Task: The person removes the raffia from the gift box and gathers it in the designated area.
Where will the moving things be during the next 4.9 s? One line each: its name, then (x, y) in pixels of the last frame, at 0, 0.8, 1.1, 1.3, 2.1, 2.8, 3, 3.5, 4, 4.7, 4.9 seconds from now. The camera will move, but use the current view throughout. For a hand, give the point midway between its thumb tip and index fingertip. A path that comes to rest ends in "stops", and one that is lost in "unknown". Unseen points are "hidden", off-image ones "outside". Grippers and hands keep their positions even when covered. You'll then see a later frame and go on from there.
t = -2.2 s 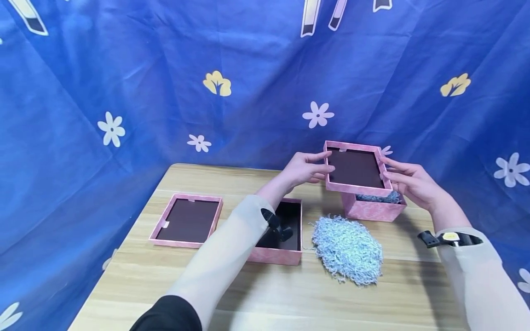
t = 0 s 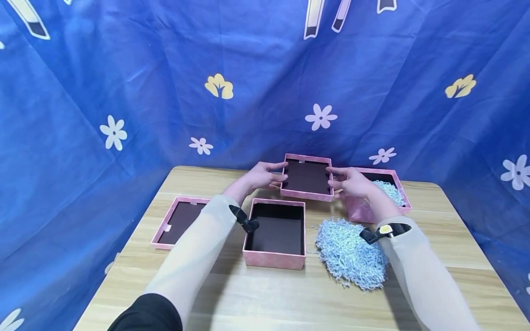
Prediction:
pink square box lid: (307, 177) (299, 187) stops
left hand: (274, 171) (268, 182) (268, 185) (268, 185) (267, 188) (265, 179) (266, 173) (280, 164) (315, 166) (350, 179) (354, 184)
right hand: (314, 177) (306, 186) (305, 189) (305, 189) (305, 190) (307, 185) (309, 180) (323, 169) (355, 166) (377, 173) (379, 176)

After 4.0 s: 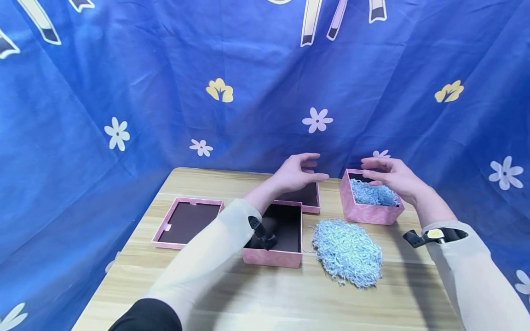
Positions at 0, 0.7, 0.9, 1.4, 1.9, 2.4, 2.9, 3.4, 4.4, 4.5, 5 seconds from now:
bunch of light blue raffia: (374, 194) (374, 194) (374, 194) (374, 194) (374, 194) (374, 194) (374, 194) (364, 190) (362, 189) (363, 188) (372, 185)
left hand: (311, 166) (345, 179) (349, 184) (351, 191) (350, 190) stops
right hand: (350, 167) (372, 173) (373, 176) (372, 180) (372, 182) (369, 183) (351, 192) (351, 196) (354, 194) (355, 193) (364, 185)

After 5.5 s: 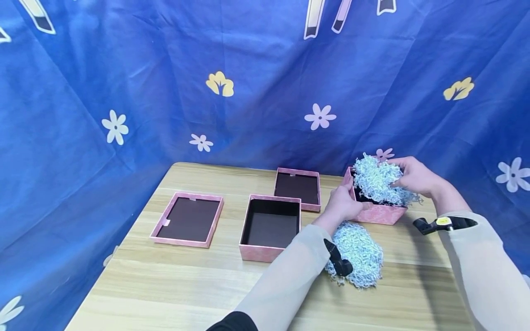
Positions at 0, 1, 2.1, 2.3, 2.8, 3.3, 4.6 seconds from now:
bunch of light blue raffia: (381, 180) (413, 173) (437, 195) (433, 202) (426, 211) (424, 213) (428, 217)
right hand: (372, 177) (407, 167) (428, 190) (421, 199) (415, 211) (413, 211) unknown

